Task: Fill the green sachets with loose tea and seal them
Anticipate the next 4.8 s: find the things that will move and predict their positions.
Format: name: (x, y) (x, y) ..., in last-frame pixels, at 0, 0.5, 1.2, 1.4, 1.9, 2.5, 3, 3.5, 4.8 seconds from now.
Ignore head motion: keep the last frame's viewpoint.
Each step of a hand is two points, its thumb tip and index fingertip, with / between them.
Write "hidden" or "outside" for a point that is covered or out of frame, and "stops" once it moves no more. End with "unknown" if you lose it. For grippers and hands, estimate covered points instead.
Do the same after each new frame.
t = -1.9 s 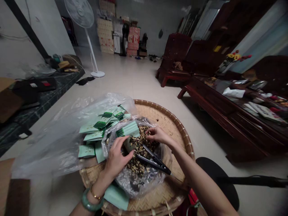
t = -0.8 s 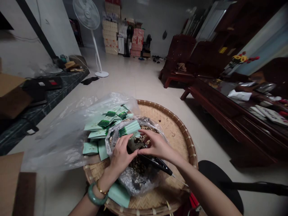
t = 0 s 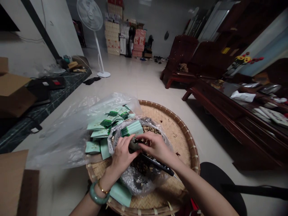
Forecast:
green sachet: (134, 145) (135, 146) (134, 148) (134, 149) (133, 148) (138, 152) (139, 149) (137, 153) (137, 155)
black handheld heat sealer: (158, 164) (158, 164) (158, 164) (158, 164) (158, 164) (158, 164) (158, 164) (158, 164) (150, 147)
left hand: (137, 147)/(136, 135) (136, 148)/(137, 140) (135, 149)/(137, 143) (136, 149)/(139, 144) (135, 149)/(138, 142) (139, 143)/(137, 145) (146, 154)/(143, 150) (146, 151)/(143, 147) (146, 158)/(143, 154)
right hand: (140, 145)/(135, 139) (140, 144)/(138, 143) (133, 150)/(138, 150) (137, 145)/(139, 151) (135, 151)/(136, 152) (139, 141)/(140, 138) (138, 138)/(140, 139) (138, 138)/(140, 140) (148, 152)/(144, 144)

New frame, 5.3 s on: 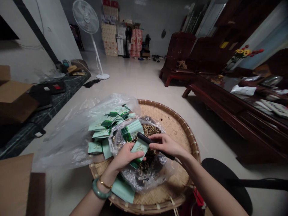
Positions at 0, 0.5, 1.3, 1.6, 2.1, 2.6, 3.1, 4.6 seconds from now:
green sachet: (139, 151) (140, 148) (139, 151) (137, 147) (139, 152) (137, 155) (99, 135) (99, 135)
black handheld heat sealer: (154, 145) (154, 140) (149, 140) (157, 137) (157, 143) (157, 148) (157, 154) (157, 154)
left hand: (146, 153)/(144, 151) (147, 151)/(144, 149) (146, 152)/(144, 149) (142, 148)/(141, 145) (145, 152)/(144, 146) (137, 142)/(139, 148) (117, 125)/(110, 114) (138, 146)/(136, 147)
right hand: (149, 145)/(145, 141) (150, 140)/(149, 142) (146, 142)/(150, 142) (153, 139)/(155, 139) (145, 142)/(146, 142) (140, 148)/(141, 140) (144, 133)/(143, 128) (148, 140)/(144, 133)

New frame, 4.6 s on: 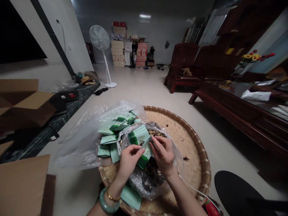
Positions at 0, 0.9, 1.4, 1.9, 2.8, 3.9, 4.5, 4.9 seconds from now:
green sachet: (144, 154) (147, 153) (151, 151) (149, 153) (142, 146) stops
left hand: (144, 149)/(143, 150) (143, 150)/(144, 147) (145, 148)/(148, 145) (144, 157)/(151, 145) (141, 149)/(141, 139) stops
right hand: (154, 143)/(151, 137) (154, 149)/(156, 152) (151, 153)/(147, 156) (152, 147)/(142, 153) (158, 136)/(151, 128) (155, 145)/(147, 133) (157, 148)/(148, 136) (159, 146)/(153, 141)

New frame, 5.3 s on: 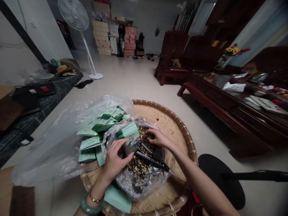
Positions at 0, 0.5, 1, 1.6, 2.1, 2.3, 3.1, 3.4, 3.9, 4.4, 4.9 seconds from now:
right hand: (150, 140)/(144, 135) (143, 141)/(135, 130) (144, 140)/(139, 137) (149, 141)/(142, 138) (139, 143)/(130, 139) (140, 141)/(131, 141) (142, 137)/(136, 134) (141, 142)/(135, 136) (146, 137)/(143, 134) (135, 141)/(128, 139) (140, 137)/(137, 133)

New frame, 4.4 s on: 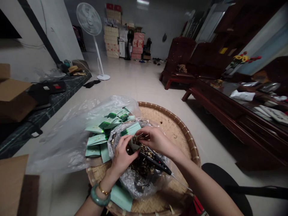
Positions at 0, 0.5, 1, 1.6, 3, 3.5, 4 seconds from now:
green sachet: (134, 145) (134, 146) (135, 149) (132, 153) (132, 147) stops
left hand: (136, 148)/(135, 136) (136, 148)/(135, 137) (136, 153)/(138, 143) (136, 154)/(136, 149) (135, 151)/(134, 145) stops
right hand: (141, 140)/(134, 138) (145, 137)/(142, 133) (142, 144)/(138, 146) (141, 145)/(137, 146) (152, 136)/(145, 136) (147, 140)/(140, 135) (147, 141)/(144, 138)

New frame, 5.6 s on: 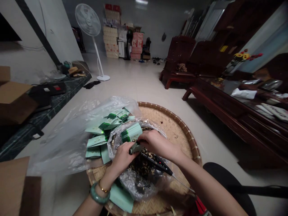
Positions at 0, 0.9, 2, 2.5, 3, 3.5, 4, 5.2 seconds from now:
green sachet: (136, 148) (135, 147) (134, 146) (135, 155) (135, 151) (129, 148) (132, 151) (138, 154)
black handheld heat sealer: (157, 162) (157, 162) (157, 162) (157, 162) (157, 162) (151, 158) (161, 149) (151, 143)
left hand: (137, 151)/(137, 150) (134, 141)/(134, 141) (140, 153)/(138, 148) (141, 157)/(141, 153) (143, 155)/(141, 151) (137, 148)/(135, 144) (141, 153)/(140, 149) (147, 155)/(144, 152)

